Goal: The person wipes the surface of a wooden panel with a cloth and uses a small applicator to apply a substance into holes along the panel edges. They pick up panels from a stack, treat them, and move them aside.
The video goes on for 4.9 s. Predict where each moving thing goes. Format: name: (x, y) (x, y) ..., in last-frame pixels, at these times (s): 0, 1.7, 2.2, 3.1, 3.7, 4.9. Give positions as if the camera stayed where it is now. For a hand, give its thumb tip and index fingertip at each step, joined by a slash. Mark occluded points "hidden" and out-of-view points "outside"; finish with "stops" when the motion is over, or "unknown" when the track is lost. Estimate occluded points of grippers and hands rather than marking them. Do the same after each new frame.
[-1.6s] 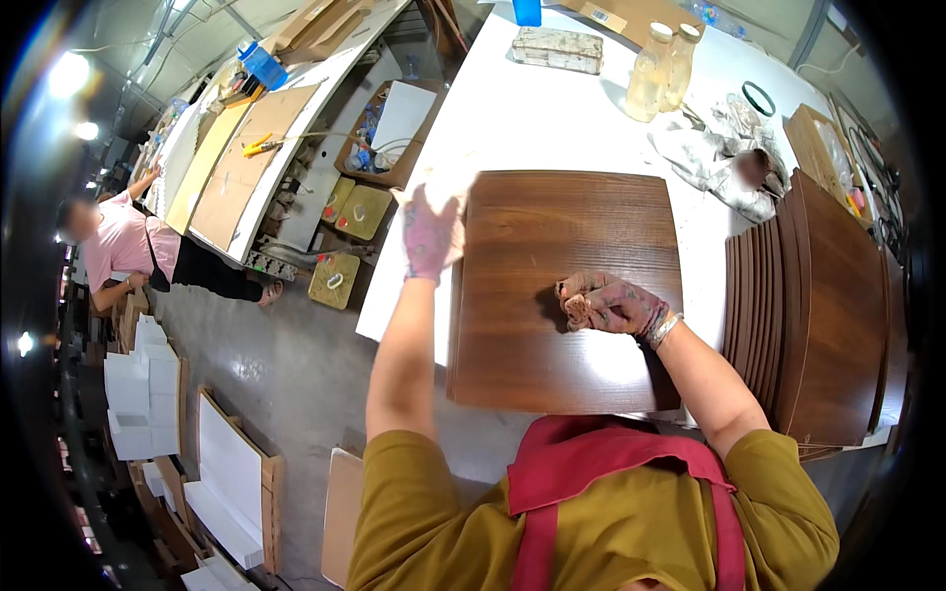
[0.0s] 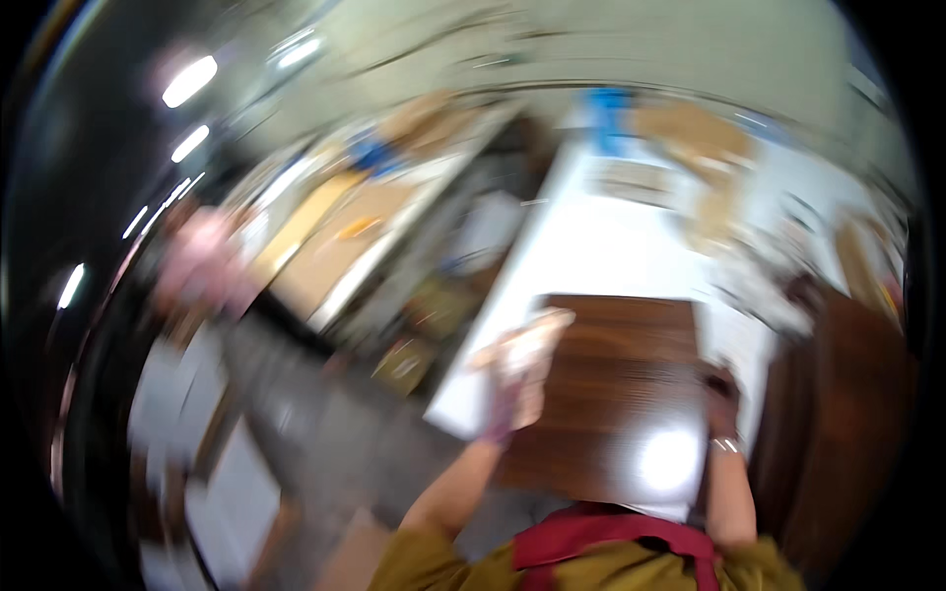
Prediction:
dark wood-grain panel: (609, 399) hidden hidden hidden hidden (626, 389)
dark wood-grain panel: (854, 414) (854, 414) (854, 414) (854, 414) (854, 414) (835, 389)
stained cream cloth: (529, 355) hidden hidden hidden hidden (741, 382)
small brown applicator wad: (715, 372) hidden hidden (896, 355) (891, 351) (904, 360)
left hand: (518, 371)/(496, 344) (814, 400)/(810, 361) (840, 382)/(829, 346) (784, 366)/(769, 326) (783, 377)/(770, 365) (806, 376)/(775, 337)

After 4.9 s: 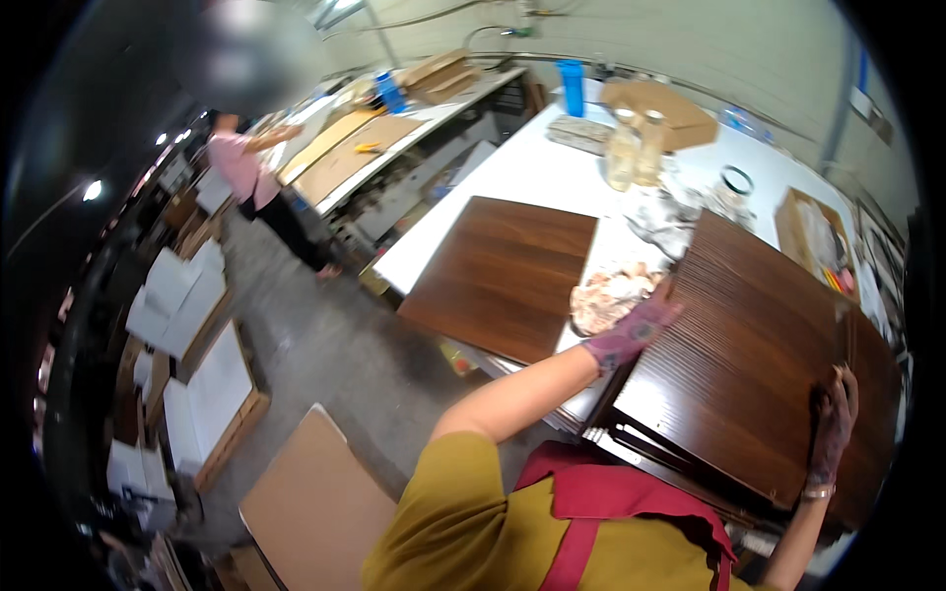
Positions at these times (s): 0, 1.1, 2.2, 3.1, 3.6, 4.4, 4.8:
small brown applicator wad: (840, 375) (689, 194) (826, 278) (821, 396) (789, 526) (744, 478) (554, 394)
left hand: (686, 312)/(669, 274) (725, 352)/(739, 314) (714, 342)/(733, 311) (715, 338)/(733, 309) (715, 329)/(733, 303) (707, 327)/(731, 307) (719, 332)/(740, 309)
right hand: (840, 394)/(841, 370) (684, 206)/(688, 202) (827, 282)/(829, 281) (815, 399)/(815, 402) (783, 535)/(784, 531) (735, 481)/(743, 482) (555, 416)/(557, 406)

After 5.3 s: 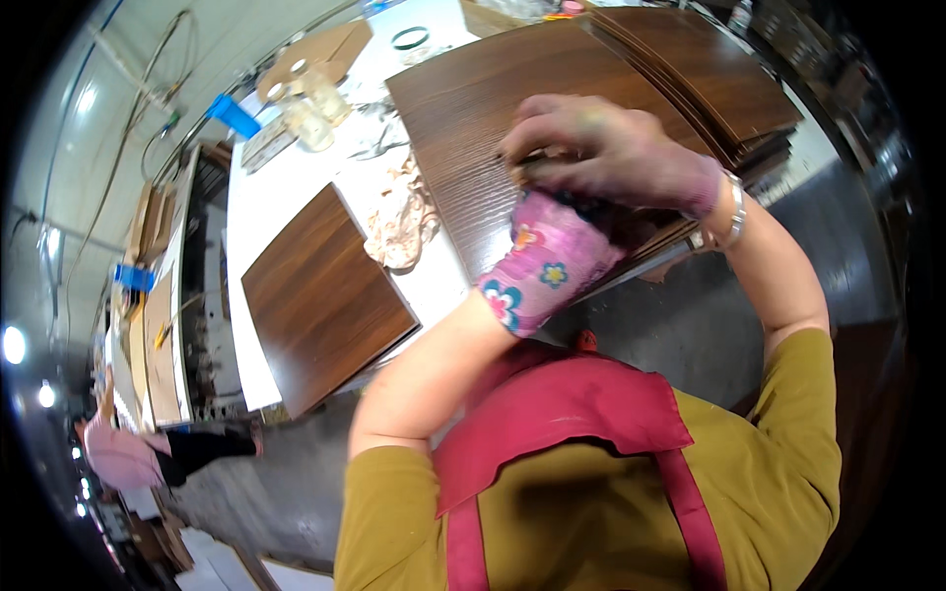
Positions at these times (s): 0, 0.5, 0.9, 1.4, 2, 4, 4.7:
dark wood-grain panel: (532, 111) (532, 111) (532, 111) (532, 111) (532, 111) (602, 114) (547, 152)
small brown applicator wad: (511, 163) (408, 222) (396, 133) (387, 56) (649, 123) (689, 104) (674, 106)
left hand: (647, 232)/(636, 173) (636, 231)/(602, 174) (629, 227)/(612, 163) (624, 235)/(603, 178) (453, 144)/(443, 100) (671, 235)/(679, 181) (443, 72)/(438, 66)
right hand: (539, 176)/(517, 157) (449, 242)/(441, 246) (425, 142)/(415, 148) (390, 62)/(389, 63) (659, 150)/(645, 135) (690, 121)/(681, 105) (676, 128)/(671, 107)

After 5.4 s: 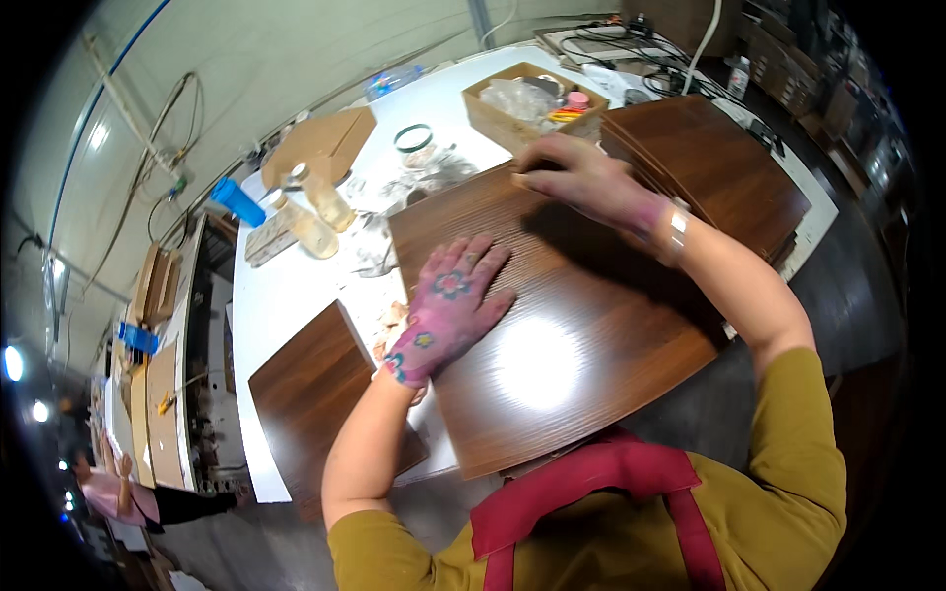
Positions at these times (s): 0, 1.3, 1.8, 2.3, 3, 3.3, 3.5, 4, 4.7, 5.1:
small brown applicator wad: (520, 173) (563, 127) (583, 139) (635, 189) (749, 340) (651, 390) (731, 341) (453, 468) (415, 445) (401, 426)
left hand: (506, 297)/(499, 251) (506, 290)/(495, 245) (495, 292)/(488, 248) (490, 285)/(485, 243) (480, 264)/(474, 230) (482, 261)/(476, 228) (489, 260)/(483, 228) (495, 259)/(485, 226) (620, 442)/(614, 384) (597, 413)/(604, 364)
right hand: (523, 184)/(522, 176) (568, 138)/(566, 141) (579, 147)/(582, 144) (630, 200)/(634, 198) (744, 361)/(746, 349) (669, 392)/(673, 383) (720, 354)/(729, 343) (464, 475)/(460, 468) (451, 462)/(451, 455) (443, 444)/(438, 439)

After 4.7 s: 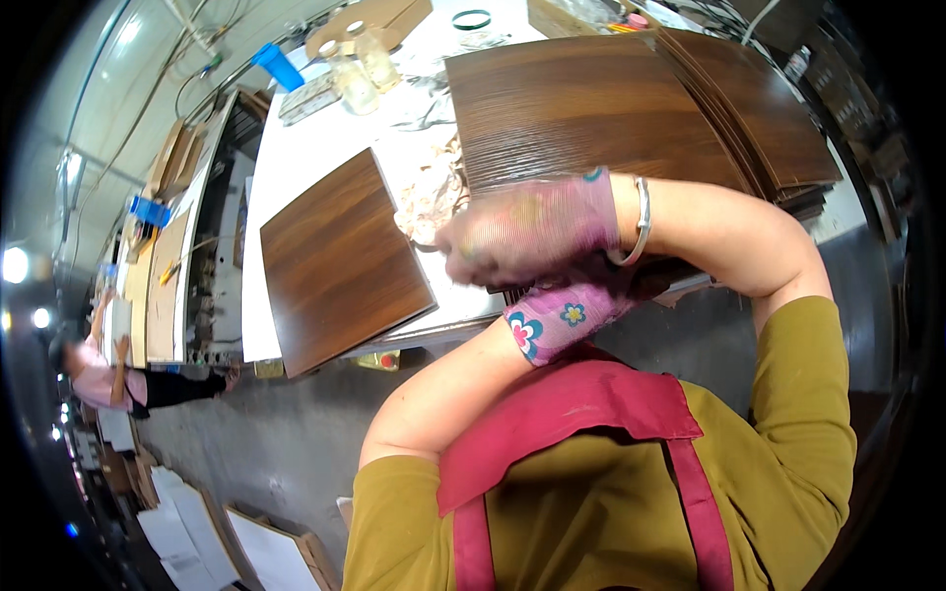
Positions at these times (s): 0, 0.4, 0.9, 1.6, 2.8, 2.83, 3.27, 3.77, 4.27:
dark wood-grain panel: (584, 140) (584, 140) (584, 140) (580, 154) (307, 232) (284, 243) (336, 265) (325, 249) (325, 249)
stained cream cloth: (433, 195) (433, 195) (433, 195) (433, 195) (433, 195) (433, 195) (433, 195) (433, 195) (236, 179)
small brown applicator wad: (443, 244) (429, 227) (432, 50) (711, 115) (679, 148) (641, 160) (401, 257) (435, 280) (396, 274)
left hand: (655, 293)/(653, 232) (631, 267)/(644, 213) (646, 273)/(647, 222) (472, 250)/(475, 247) (236, 377)/(237, 348) (226, 381)/(224, 348) (261, 343)/(268, 328) (405, 199)/(386, 151) (224, 168)/(224, 168)
right hand: (480, 269)/(480, 264) (472, 253)/(466, 253) (442, 62)/(441, 64) (715, 128)/(712, 117) (699, 174)/(687, 144) (659, 182)/(650, 157) (405, 270)/(404, 257) (437, 297)/(435, 287) (396, 291)/(391, 275)

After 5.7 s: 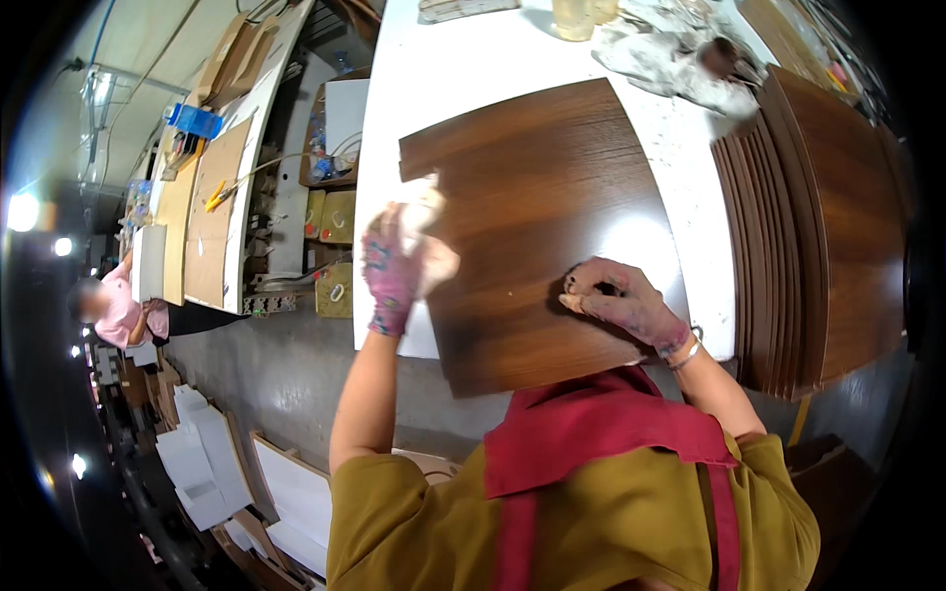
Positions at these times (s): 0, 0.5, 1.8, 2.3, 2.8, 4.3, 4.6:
dark wood-grain panel: (495, 384) (495, 384) (495, 384) (495, 384) (499, 352) hidden hidden
dark wood-grain panel: (535, 236) (535, 236) (577, 243) (553, 244) (509, 224) (540, 243) (652, 260)
stained cream cloth: (421, 233) (365, 250) (705, 191) stops
small brown applicator wad: (569, 291) (574, 286) (713, 258) (669, 260) (620, 266) (889, 332) hidden
left hand: (418, 236)/(398, 207) (354, 235)/(324, 213) (514, 157)/(469, 124) (413, 261)/(402, 241) (372, 242)/(370, 221) (554, 89)/(537, 65) (836, 238)/(847, 198)
right hand: (576, 305)/(579, 300) (580, 303)/(577, 292) (721, 275)/(716, 256) (682, 271)/(669, 242) (629, 272)/(622, 253) (895, 347)/(895, 320) unknown

